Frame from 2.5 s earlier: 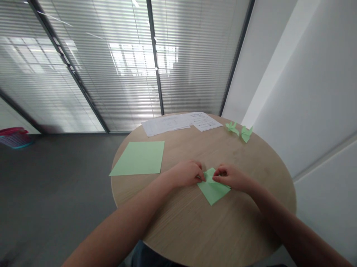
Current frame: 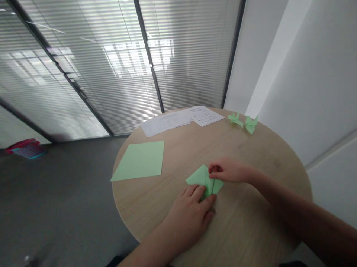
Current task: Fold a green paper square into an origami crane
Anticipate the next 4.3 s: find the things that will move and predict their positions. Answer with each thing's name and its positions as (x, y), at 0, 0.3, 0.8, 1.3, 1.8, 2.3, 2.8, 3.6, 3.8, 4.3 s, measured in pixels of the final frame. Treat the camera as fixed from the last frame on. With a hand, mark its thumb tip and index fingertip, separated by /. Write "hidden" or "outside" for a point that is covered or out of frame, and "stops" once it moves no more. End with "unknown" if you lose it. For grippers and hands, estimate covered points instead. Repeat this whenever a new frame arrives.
left hand: (212, 213)/(216, 198) (208, 217)/(213, 197) (199, 210)/(212, 200) (199, 209)/(212, 201) (201, 210)/(214, 203) (202, 207)/(215, 204) (195, 211)/(214, 211) (198, 208)/(214, 204) stops

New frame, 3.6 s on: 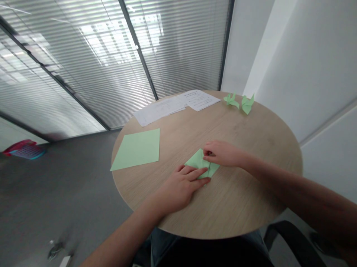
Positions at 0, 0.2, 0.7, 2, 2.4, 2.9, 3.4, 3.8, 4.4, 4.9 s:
left hand: (195, 187)/(210, 182) (196, 186)/(210, 180) (197, 187)/(210, 180) (197, 188)/(210, 180) (194, 187)/(207, 181) (185, 174)/(197, 169) (193, 181)/(198, 166) (194, 177)/(200, 169) (194, 169)/(200, 168) (195, 168)/(203, 165)
right hand: (204, 158)/(208, 159) (204, 157)/(208, 159) (204, 157)/(208, 159) (213, 153)/(206, 138) (207, 164)/(205, 162) (208, 162)/(205, 167) (208, 164)/(202, 167) (208, 163)/(207, 167) (210, 162)/(207, 166) (214, 160)/(209, 163)

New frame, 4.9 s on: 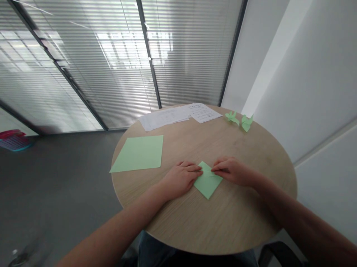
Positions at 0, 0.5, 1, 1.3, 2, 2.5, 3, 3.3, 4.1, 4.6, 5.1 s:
left hand: (197, 178)/(204, 175) (197, 178)/(204, 176) (197, 178)/(205, 175) (197, 179)/(205, 174) (196, 178)/(204, 176) (198, 180)/(202, 177) (196, 179)/(203, 176) (197, 179)/(203, 176) (205, 178)/(208, 174) (196, 180)/(196, 169) (195, 181)/(197, 171)
right hand: (215, 172)/(210, 175) (215, 173)/(210, 176) (214, 175)/(212, 179) (218, 177)/(218, 183) (222, 175)/(216, 177) (220, 179)/(215, 178) (218, 177)/(214, 175) (217, 177)/(214, 176) (217, 177)/(218, 182) (218, 178)/(218, 182) (214, 199)/(208, 193)

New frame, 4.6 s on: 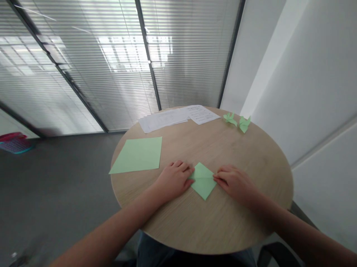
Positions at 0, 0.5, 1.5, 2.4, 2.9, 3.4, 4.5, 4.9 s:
folded green paper square: (203, 180) (202, 181) (201, 182) (205, 189) stops
left hand: (194, 181)/(195, 171) (193, 182)/(196, 172) (194, 194)/(198, 183) (191, 204)/(199, 196) (194, 209)/(203, 199) (194, 212)/(203, 196) (197, 214)/(204, 196) (200, 216)/(207, 193)
right hand: (216, 179)/(216, 183) (212, 200)/(205, 194) (204, 192)/(204, 197) (204, 188)/(211, 192) (204, 186)/(210, 189) (204, 187)/(209, 189) (214, 184)/(219, 186) (214, 182)/(219, 186)

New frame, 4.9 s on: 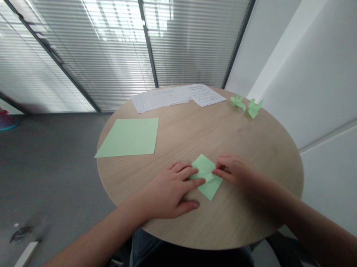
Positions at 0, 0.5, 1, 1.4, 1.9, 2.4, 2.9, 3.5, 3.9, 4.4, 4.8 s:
right hand: (214, 171)/(219, 175) (215, 169)/(221, 173) (217, 167)/(218, 172) (221, 186)/(212, 179) (230, 181)/(222, 175) (233, 183)/(223, 176) (228, 177)/(220, 171) (219, 172)/(215, 174) (218, 171)/(214, 173) (216, 171)/(211, 156) (227, 166)/(217, 150)

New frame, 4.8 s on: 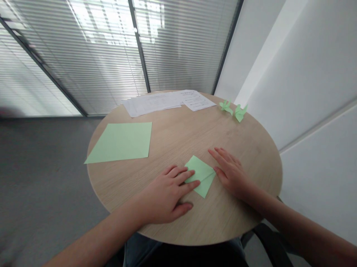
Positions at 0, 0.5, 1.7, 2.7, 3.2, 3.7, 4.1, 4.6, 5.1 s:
folded green paper square: (200, 176) (199, 176) (202, 184) (202, 185) (201, 184) (204, 181) (203, 181) (201, 180) (200, 179)
left hand: (192, 207)/(201, 185) (192, 208)/(191, 195) (188, 188)/(193, 178) (194, 214)/(205, 201) (193, 224)/(208, 213) (207, 229)/(211, 206) (207, 229)/(211, 205) (205, 227)/(210, 203) (204, 224)/(210, 204)
right hand: (218, 167)/(209, 152) (214, 173)/(200, 173) (202, 177)/(202, 178) (199, 176)/(192, 176) (200, 176)/(193, 176) (208, 168)/(208, 172) (205, 173)/(210, 175) (206, 169)/(207, 168) (205, 172)/(208, 169)

